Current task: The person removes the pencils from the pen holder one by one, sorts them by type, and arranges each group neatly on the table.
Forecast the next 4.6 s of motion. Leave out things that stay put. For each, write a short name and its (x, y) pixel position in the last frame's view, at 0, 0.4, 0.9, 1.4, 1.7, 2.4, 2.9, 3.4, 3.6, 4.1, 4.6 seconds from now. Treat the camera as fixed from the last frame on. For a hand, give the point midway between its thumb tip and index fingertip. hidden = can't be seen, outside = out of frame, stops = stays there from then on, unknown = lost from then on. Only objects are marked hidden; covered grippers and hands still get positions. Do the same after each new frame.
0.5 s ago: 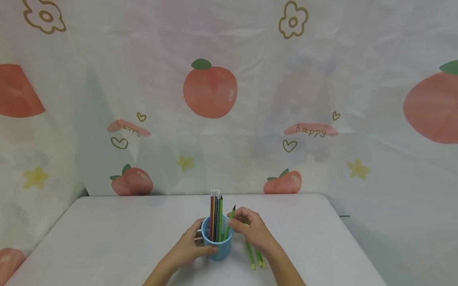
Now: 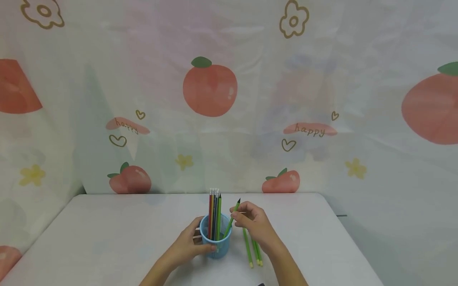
green pencil: (233, 218) (236, 216) (238, 214) (239, 215) (241, 214) (251, 211) (259, 213) (261, 215) (262, 216) (264, 220) (263, 228)
right hand: (242, 212) (248, 208) (251, 205) (253, 203) (256, 201) (265, 197) (268, 198) (270, 199) (270, 201) (271, 205) (269, 210)

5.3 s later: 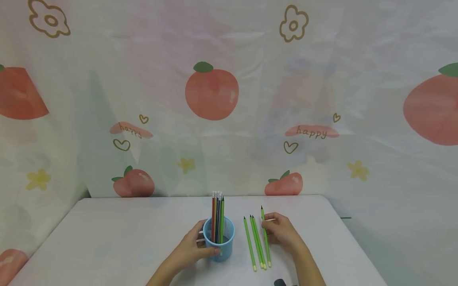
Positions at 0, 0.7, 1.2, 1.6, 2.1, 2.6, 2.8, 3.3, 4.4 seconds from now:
green pencil: (223, 221) (223, 221) (223, 221) (223, 221) (223, 221) (223, 221) (224, 221) (228, 223) (243, 213)
right hand: (270, 220) (269, 225) (268, 225) (263, 221) (250, 217) (236, 213) (233, 215) (236, 217) (251, 206)

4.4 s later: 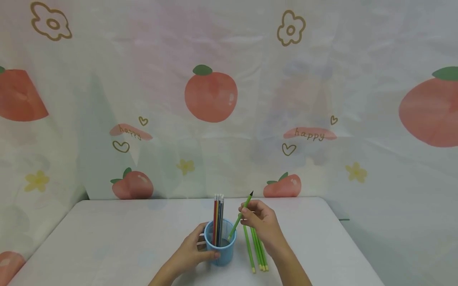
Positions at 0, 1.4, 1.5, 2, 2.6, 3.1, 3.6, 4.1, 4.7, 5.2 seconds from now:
green pencil: (241, 214) (260, 209) (260, 210) (263, 213) (267, 218) (267, 230) (262, 240) (258, 241) (261, 259) (261, 259)
left hand: (226, 236) (225, 236) (225, 236) (224, 235) (224, 236) (224, 235) (224, 235) (224, 236) (225, 234) (223, 224)
right hand: (250, 207) (269, 199) (270, 200) (272, 203) (273, 207) (272, 217) (270, 225) (264, 225) (238, 228) (234, 231)

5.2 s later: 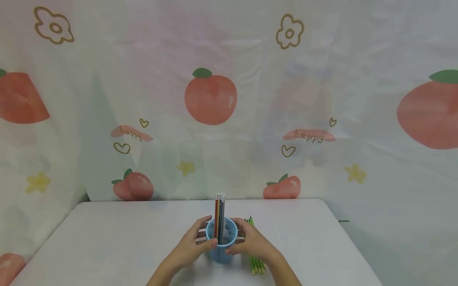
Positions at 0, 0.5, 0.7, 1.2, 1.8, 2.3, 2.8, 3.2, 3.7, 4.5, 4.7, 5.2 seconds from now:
red striped pencil: (216, 219) (216, 219) (216, 219) (215, 219) (211, 216) (207, 212) (199, 206) (190, 202) (182, 208) (179, 222) (180, 228) (181, 234)
left hand: (223, 225) (225, 215) (226, 216) (226, 215) (223, 211) (218, 205) (208, 197) (201, 196) (194, 199) (192, 210) (193, 215) (195, 222)

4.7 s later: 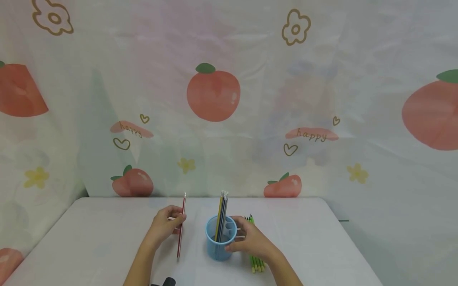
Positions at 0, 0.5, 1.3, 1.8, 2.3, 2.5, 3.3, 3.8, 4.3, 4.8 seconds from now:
red striped pencil: (182, 226) (182, 233) (186, 241) (185, 245) stops
yellow striped pencil: (218, 217) (218, 217) (218, 217) (218, 217) (218, 217) (218, 217) (216, 214) (212, 213) (208, 209) (207, 207)
left hand: (193, 213) (195, 220) (196, 228) (197, 218) (218, 210) (224, 212) (225, 213) (222, 210) (217, 206) (216, 203)

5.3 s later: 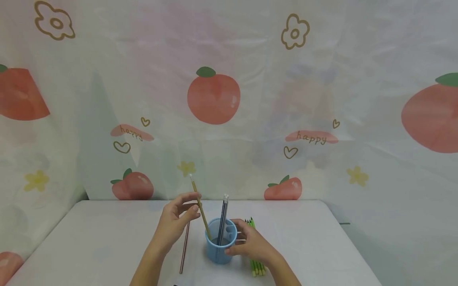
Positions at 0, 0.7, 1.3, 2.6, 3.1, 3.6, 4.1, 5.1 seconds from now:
yellow striped pencil: (200, 207) (188, 208) (183, 210) (177, 231) (176, 239) (176, 246) (179, 246) (180, 246)
left hand: (208, 201) (199, 199) (193, 198) (190, 216) (188, 224) (189, 230) (191, 231) (203, 216)

